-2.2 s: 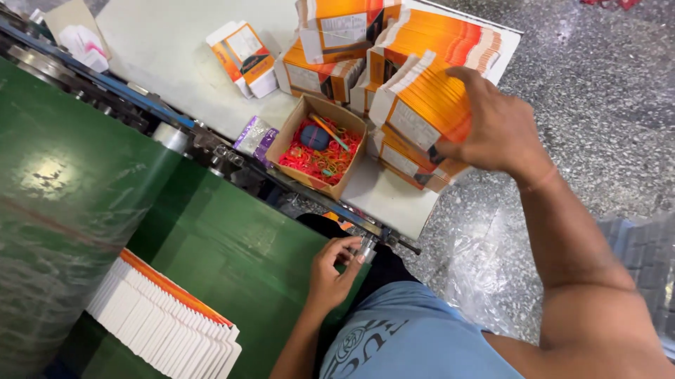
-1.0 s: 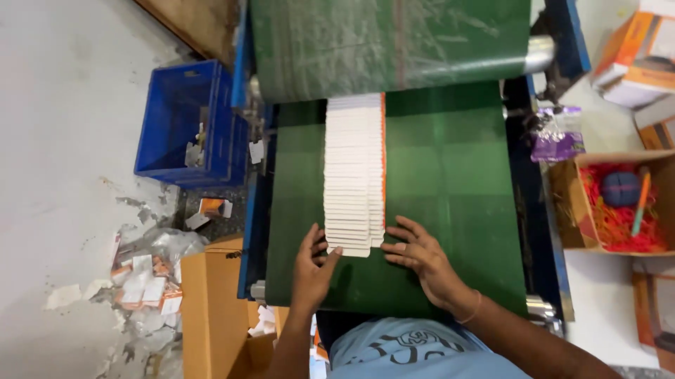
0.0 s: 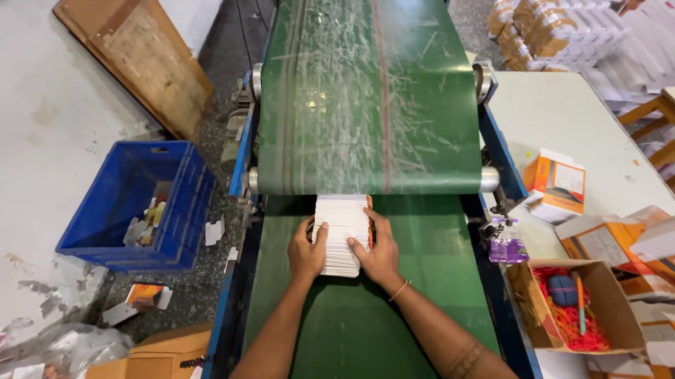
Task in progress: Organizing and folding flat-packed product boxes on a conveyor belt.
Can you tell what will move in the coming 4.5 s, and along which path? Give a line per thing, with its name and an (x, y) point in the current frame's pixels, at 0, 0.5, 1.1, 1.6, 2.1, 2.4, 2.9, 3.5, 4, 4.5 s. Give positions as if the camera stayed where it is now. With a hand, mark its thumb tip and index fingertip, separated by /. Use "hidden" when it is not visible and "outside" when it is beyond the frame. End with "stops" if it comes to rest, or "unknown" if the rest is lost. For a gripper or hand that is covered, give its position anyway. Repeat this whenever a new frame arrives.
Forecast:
left hand: (325, 224)/(316, 217) (325, 226)/(315, 220) (326, 230)/(316, 224) (327, 234)/(314, 224) (330, 240)/(314, 226) (328, 243)/(315, 232) (325, 221)/(322, 215) (330, 231)/(319, 213) (329, 234)/(319, 216) (330, 240)/(319, 220)
right hand: (350, 240)/(368, 210) (348, 242)/(366, 212) (352, 247)/(367, 216) (351, 248)/(368, 218) (350, 252)/(367, 221) (350, 257)/(368, 224) (353, 233)/(375, 203) (350, 239)/(368, 209) (349, 242)/(367, 212) (349, 246)/(367, 215)

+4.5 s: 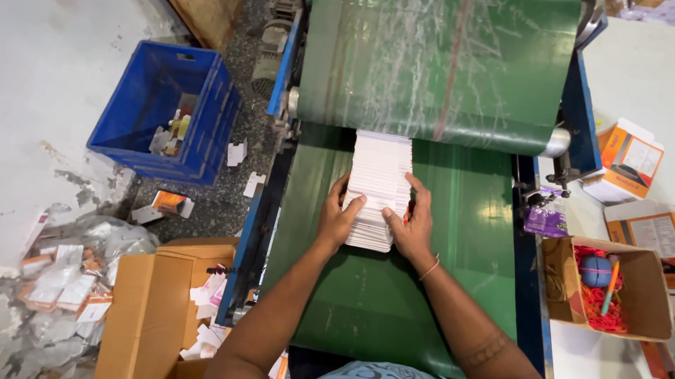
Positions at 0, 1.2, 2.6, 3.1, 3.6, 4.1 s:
stack of flat orange and white cartons: (379, 193) (378, 195) (421, 276) (484, 185) (482, 179) (484, 187)
left hand: (362, 198)/(352, 173) (363, 209)/(349, 175) (382, 342)/(395, 288) (444, 239)/(452, 164) (458, 237)/(467, 161) (464, 240)/(469, 160)
right hand: (382, 208)/(409, 177) (401, 185)/(423, 150) (410, 332)/(430, 282) (480, 245)/(517, 179) (469, 237)/(508, 172) (472, 234)/(512, 171)

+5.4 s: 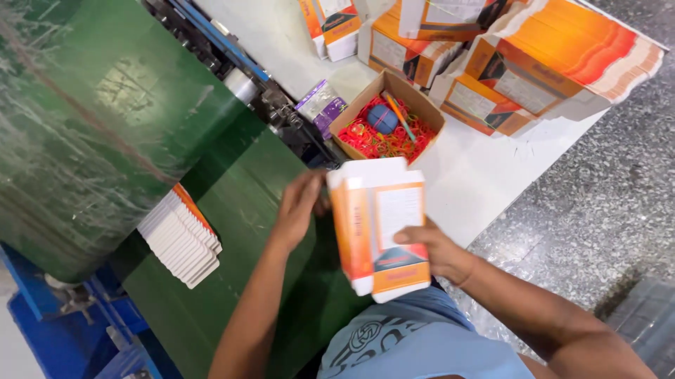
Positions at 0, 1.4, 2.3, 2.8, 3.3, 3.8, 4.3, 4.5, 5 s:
stack of flat orange and white cartons: (380, 228) (349, 261) (309, 290) (290, 304) (306, 239) (270, 207) (255, 216) (226, 174) (241, 154)
left hand: (317, 181)/(330, 178) (328, 259)/(329, 249) (126, 353)/(142, 327) (239, 327)/(249, 280) (266, 310)/(253, 302) (264, 304)/(256, 308) (292, 263)/(240, 227) (268, 215)/(204, 183) (312, 222)/(255, 190)
right hand: (398, 240)/(379, 210) (377, 260)/(342, 244) (334, 296)/(299, 278) (310, 317)/(280, 263) (316, 244)/(308, 245) (282, 218)/(282, 193) (284, 269)/(252, 205) (252, 220)/(223, 156) (256, 190)/(260, 129)

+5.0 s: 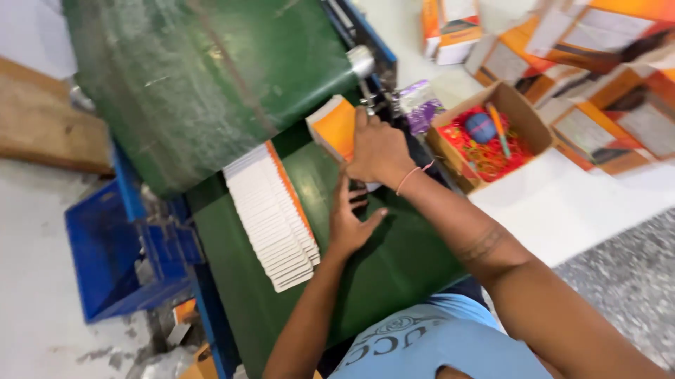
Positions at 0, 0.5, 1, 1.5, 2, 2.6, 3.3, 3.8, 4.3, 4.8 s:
stack of flat orange and white cartons: (340, 132) (543, 185) (573, 165) (565, 172) stops
stack of flat orange and white cartons: (271, 216) (271, 216) (271, 216) (271, 216) (271, 216) (278, 237) (255, 206) (257, 206) (263, 207) (263, 207)
left hand: (389, 213)/(343, 168) (368, 215)/(349, 188) (368, 217)/(359, 198) (371, 224)/(366, 210) (381, 237)/(379, 224) (283, 298)/(256, 286) (238, 215)/(234, 207) (241, 216)/(237, 207) (242, 225)/(243, 210) (246, 226)/(249, 212)
right hand: (345, 168)/(365, 112) (552, 228)/(600, 159) (561, 194)/(624, 141) (450, 181)/(463, 154) (459, 166)/(458, 159) (323, 282)/(314, 255) (253, 222)/(249, 178) (255, 223)/(254, 179) (262, 229)/(263, 187) (262, 233)/(266, 189)

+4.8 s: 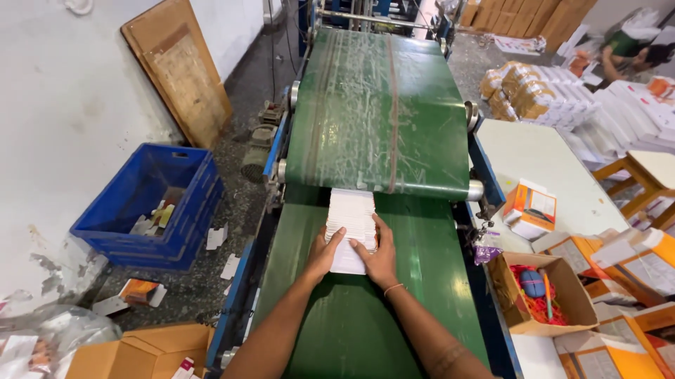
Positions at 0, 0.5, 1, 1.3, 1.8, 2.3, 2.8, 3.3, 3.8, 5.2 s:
stack of flat orange and white cartons: (350, 230) (348, 232) (351, 234) (352, 226) (349, 234) (349, 234) (349, 235) (349, 239) (347, 242) (417, 219)
left hand: (342, 229)/(342, 224) (338, 236)/(336, 228) (344, 244)/(340, 233) (337, 228)/(333, 221) (341, 229)/(332, 211) (343, 232)/(333, 212) (343, 234)/(332, 214) (342, 237)/(327, 216) (341, 244)/(326, 219) (421, 259)/(417, 199)
right hand: (351, 242)/(374, 216) (352, 247)/(377, 220) (356, 252)/(382, 223) (356, 245)/(382, 215) (358, 244)/(376, 216) (357, 248)/(375, 219) (356, 251)/(375, 221) (373, 235)/(387, 212) (346, 225)/(353, 203) (424, 253)/(434, 206)

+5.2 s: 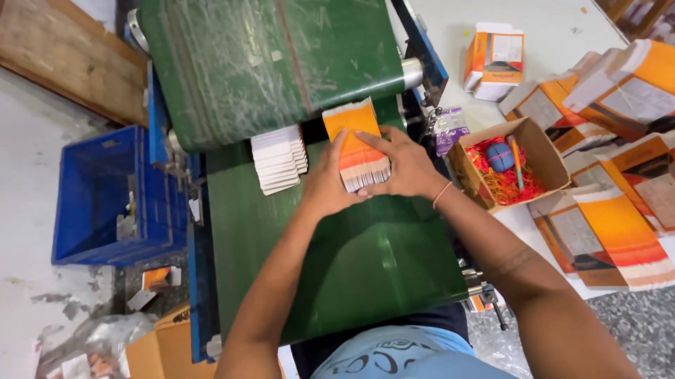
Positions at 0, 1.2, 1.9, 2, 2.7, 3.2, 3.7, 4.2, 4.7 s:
stack of flat orange and white cartons: (356, 144) (550, 248) (533, 240) (522, 236) (500, 251) (514, 262) (511, 270) (517, 259) (506, 243)
left hand: (368, 196)/(338, 129) (491, 174)/(486, 168) (492, 207)/(496, 202) (492, 221)/(497, 216) (479, 238)/(484, 230) (484, 234)/(542, 184) (468, 228)/(524, 187) (479, 223)/(533, 217) (480, 211)/(499, 188)
right hand: (363, 195)/(361, 132) (580, 280)/(595, 226) (570, 267)/(549, 222) (558, 262)/(533, 220) (546, 273)/(505, 240) (532, 298)/(529, 226) (532, 297)/(515, 229) (532, 275)/(522, 225) (510, 256)/(525, 215)

